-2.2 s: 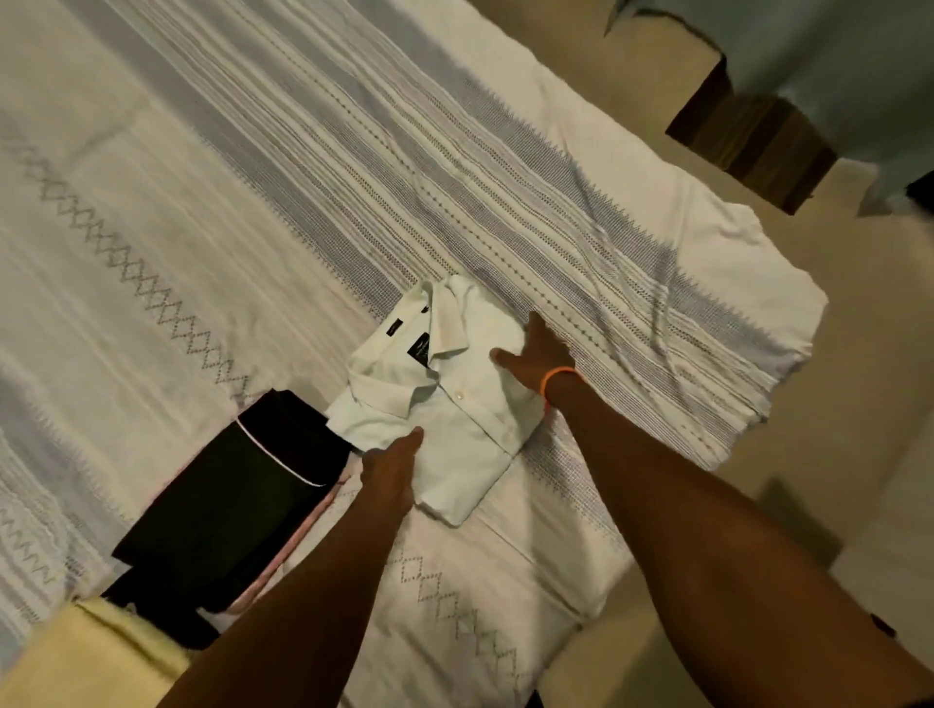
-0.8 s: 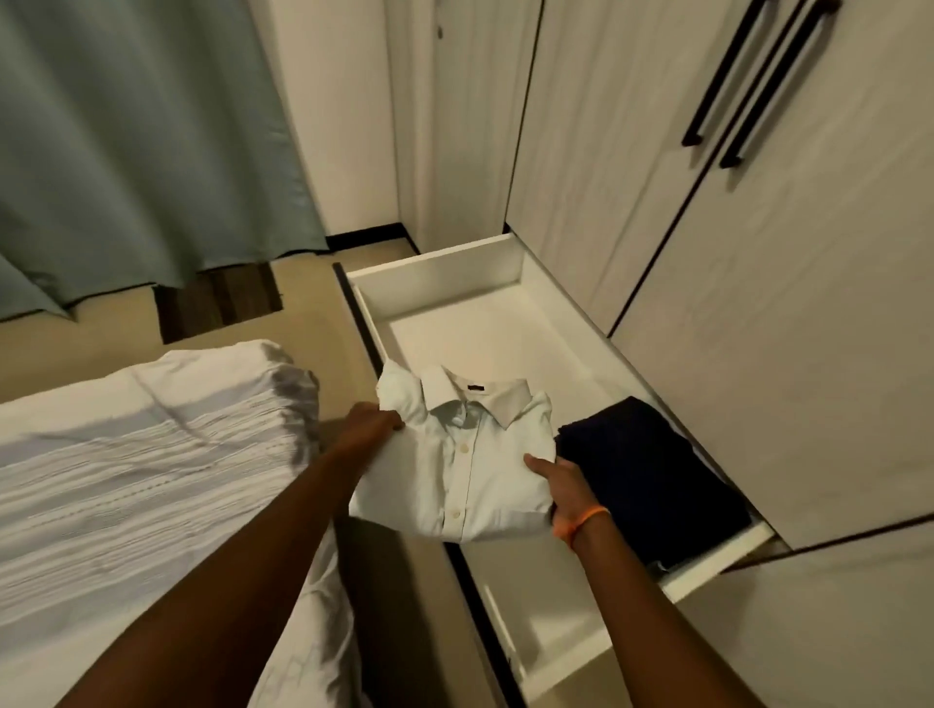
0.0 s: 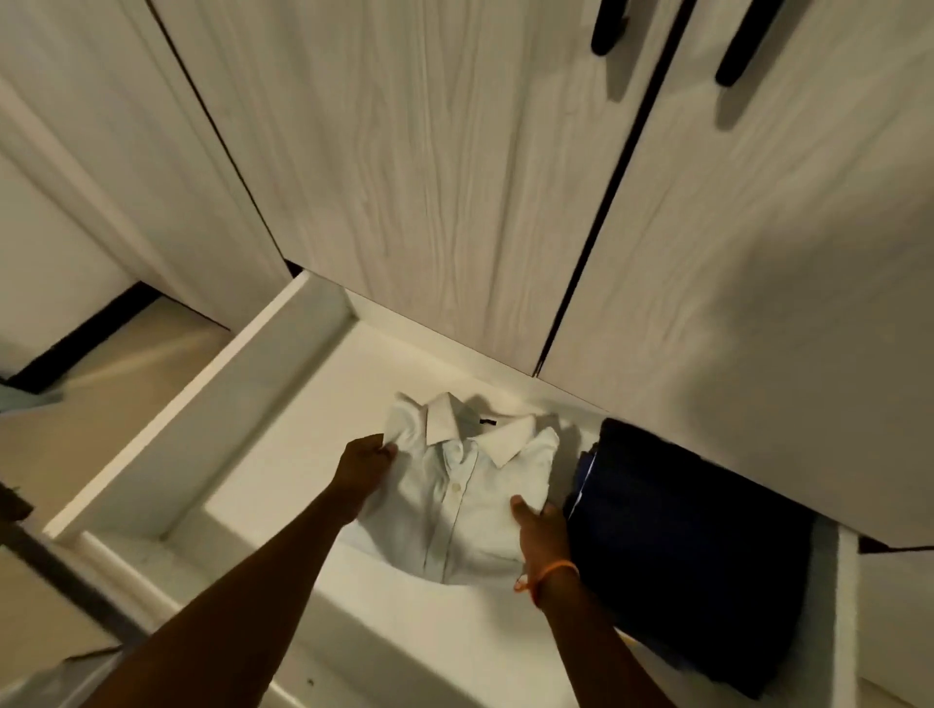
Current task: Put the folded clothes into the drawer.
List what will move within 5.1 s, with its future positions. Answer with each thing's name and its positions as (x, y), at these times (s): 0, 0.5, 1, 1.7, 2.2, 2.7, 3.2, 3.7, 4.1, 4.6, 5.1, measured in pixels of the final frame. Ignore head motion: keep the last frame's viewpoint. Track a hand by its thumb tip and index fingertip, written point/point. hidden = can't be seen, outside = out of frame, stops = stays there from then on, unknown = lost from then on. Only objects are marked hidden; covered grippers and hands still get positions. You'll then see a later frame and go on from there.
pale folded collared shirt: (457, 492) (499, 465) (505, 462) stops
folded yellow and dark clothes stack: outside outside outside outside outside outside outside outside outside outside (449, 689)
left hand: (394, 449)/(396, 461) (435, 438)/(441, 444) (424, 493)/(415, 466) outside outside unknown
right hand: (513, 497)/(516, 500) (459, 578)/(503, 522) (490, 559)/(510, 525) outside outside unknown

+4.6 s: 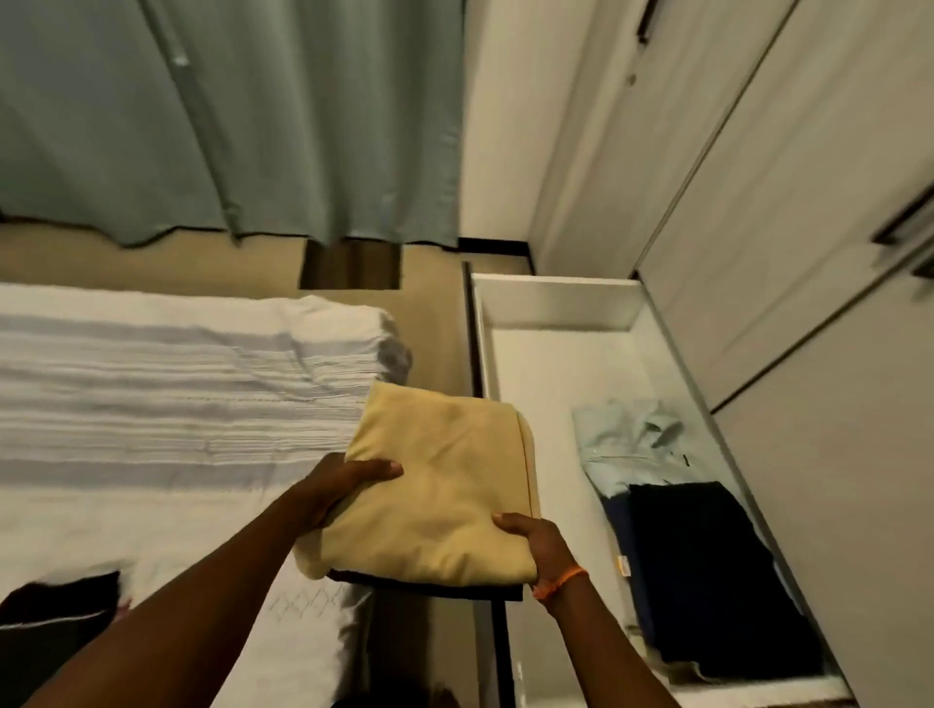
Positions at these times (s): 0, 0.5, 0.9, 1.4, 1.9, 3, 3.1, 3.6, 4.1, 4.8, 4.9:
folded yellow and dark clothes stack: (435, 489) (574, 411) (598, 363) (595, 324) (595, 342) (611, 346) stops
left hand: (412, 467)/(397, 462) (569, 374)/(549, 375) (598, 327)/(580, 334) (602, 298)/(598, 296) (560, 333)/(567, 321) (571, 333)/(572, 332) (569, 335)/(570, 334) (543, 365)/(548, 365) (524, 407)/(527, 406) (312, 549)/(313, 541) (237, 598)/(235, 590)
right hand: (491, 523)/(494, 520) (599, 452)/(598, 465) (615, 394)/(612, 412) (605, 327)/(600, 361) (596, 359)/(602, 388) (589, 376)/(577, 378) (590, 380)/(579, 381) (586, 411)/(580, 417) (574, 454)/(569, 456) (403, 527)/(400, 527) (349, 545)/(345, 547)

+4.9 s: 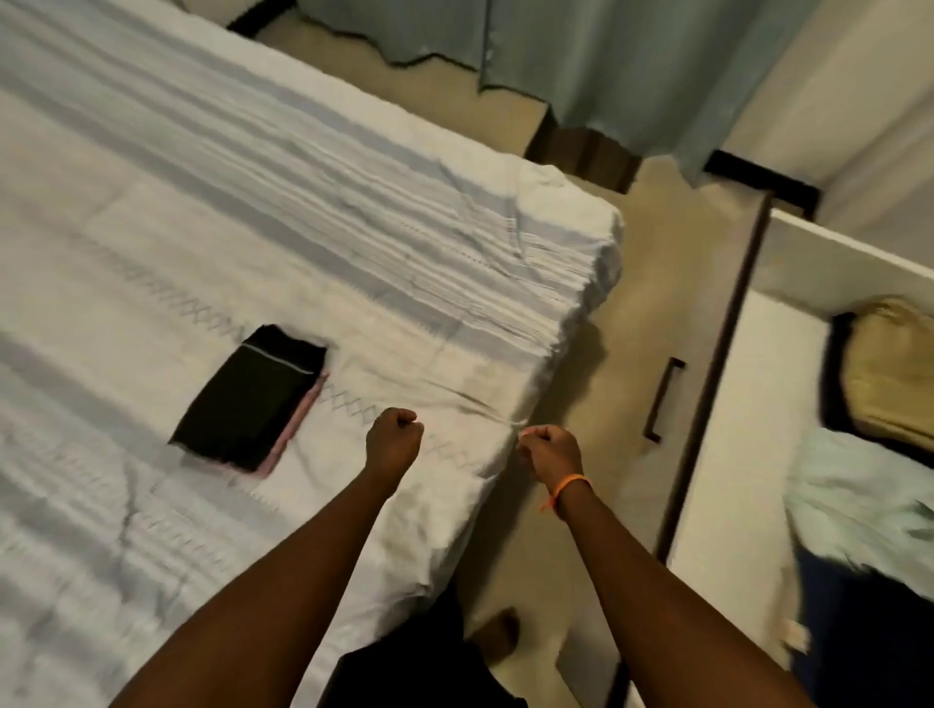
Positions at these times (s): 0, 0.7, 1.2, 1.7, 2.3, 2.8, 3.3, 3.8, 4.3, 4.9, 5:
folded black and pink clothes stack: (252, 401) (227, 390) (255, 391) (499, 373) (860, 497) (855, 429) (822, 360) (790, 341) (796, 336) (823, 348) (823, 348)
left hand: (419, 428)/(418, 420) (231, 417)/(226, 454) (251, 406)/(259, 410) (476, 366)/(488, 373) (853, 429)/(822, 438) (839, 369)/(830, 376) (828, 304)/(821, 311) (798, 291)/(785, 288) (799, 309)/(804, 290) (736, 362)/(726, 360) (707, 368)/(720, 370)
right hand: (523, 440)/(521, 440) (265, 372)/(306, 344) (298, 372)/(313, 377) (560, 393)/(555, 389) (867, 557)/(843, 542) (845, 466)/(843, 469) (826, 371)/(816, 382) (803, 350)/(785, 366) (790, 362)/(763, 373) (730, 371)/(713, 390) (705, 385)/(715, 401)

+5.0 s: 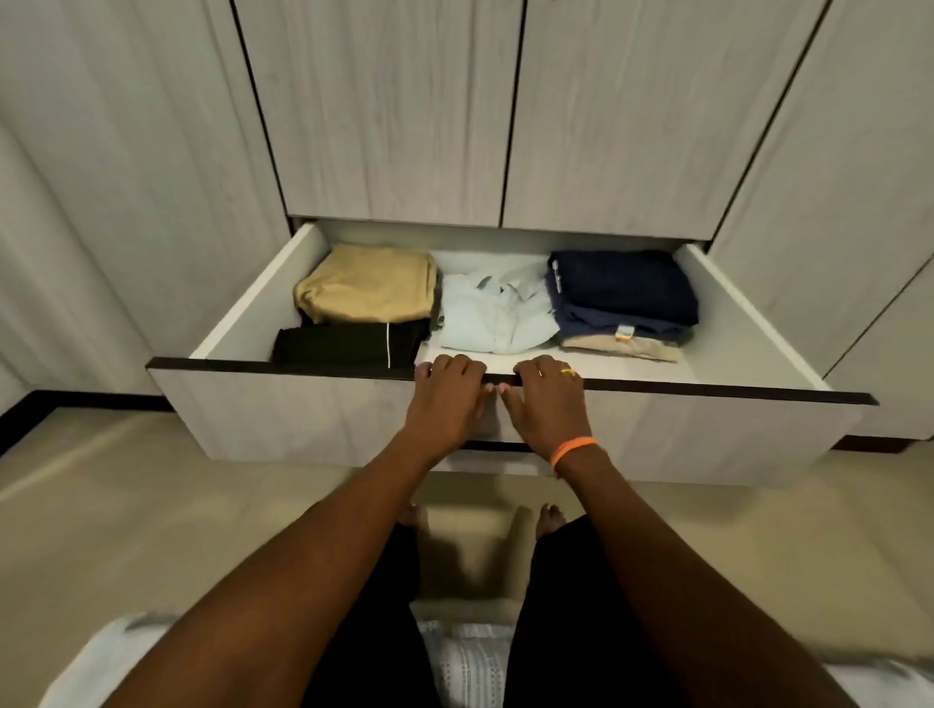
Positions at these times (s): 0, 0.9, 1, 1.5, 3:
white wardrobe drawer with black handle: (504, 355) (495, 345) (494, 338) (492, 317) (493, 298)
left hand: (480, 394)/(476, 383) (487, 420)/(496, 415) (489, 406)/(497, 401) (484, 347)/(497, 337) (481, 288)/(490, 272)
right hand: (506, 391)/(520, 381) (550, 463)/(538, 449) (547, 448)/(536, 434) (531, 375)/(523, 363) (515, 296)/(511, 276)

